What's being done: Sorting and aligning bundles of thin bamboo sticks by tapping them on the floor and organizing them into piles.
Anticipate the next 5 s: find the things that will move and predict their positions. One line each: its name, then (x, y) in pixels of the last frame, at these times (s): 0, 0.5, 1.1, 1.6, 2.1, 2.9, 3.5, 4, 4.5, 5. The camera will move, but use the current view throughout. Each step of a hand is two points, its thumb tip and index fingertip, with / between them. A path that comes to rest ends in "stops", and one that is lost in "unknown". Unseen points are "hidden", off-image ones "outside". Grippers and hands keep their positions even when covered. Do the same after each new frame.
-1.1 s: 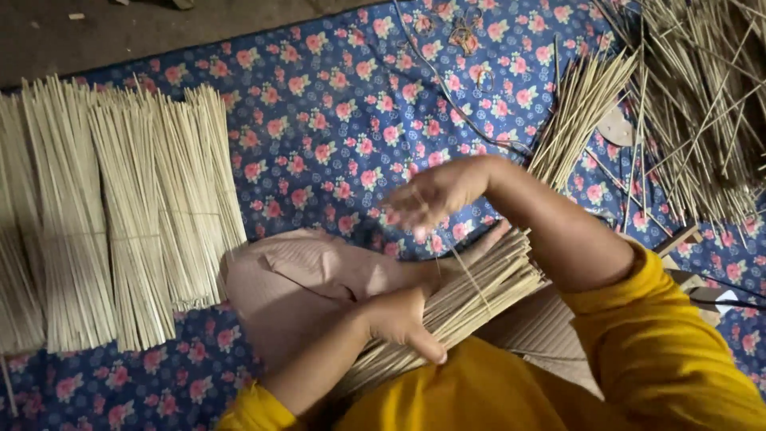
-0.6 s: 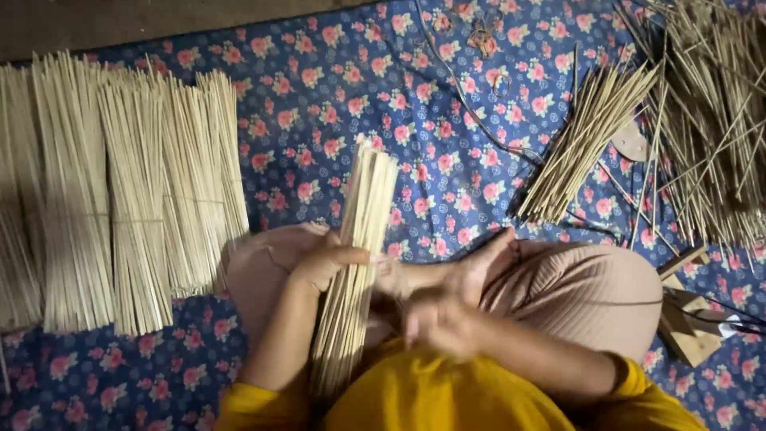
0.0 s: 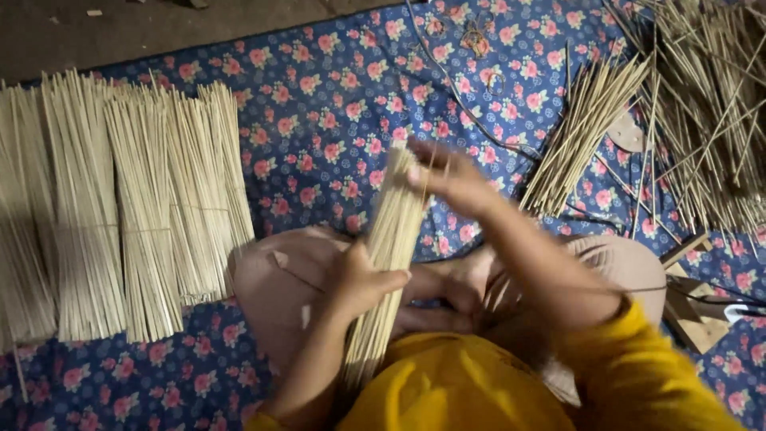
tied bundle of thin bamboo sticks: (385, 263) (424, 272) (428, 254) (379, 265) (447, 183) (354, 102) (38, 198) hidden hidden hidden
left hand: (413, 283)/(388, 253) (441, 305)/(413, 265) (409, 343)/(383, 282) (386, 297)/(374, 260) (461, 224)/(463, 165) (359, 225)/(326, 202) (59, 256)/(51, 259) (347, 203)/(293, 162) (421, 227)/(402, 191) (419, 224)/(400, 193)
right hand: (395, 176)/(403, 148) (419, 237)/(402, 236) (446, 195)/(438, 188) (384, 255)/(375, 215) (408, 173)/(414, 141) (316, 188)/(340, 124) (389, 215)/(389, 189) (480, 167)/(494, 147) (459, 208)/(471, 179) (430, 217)/(436, 179)

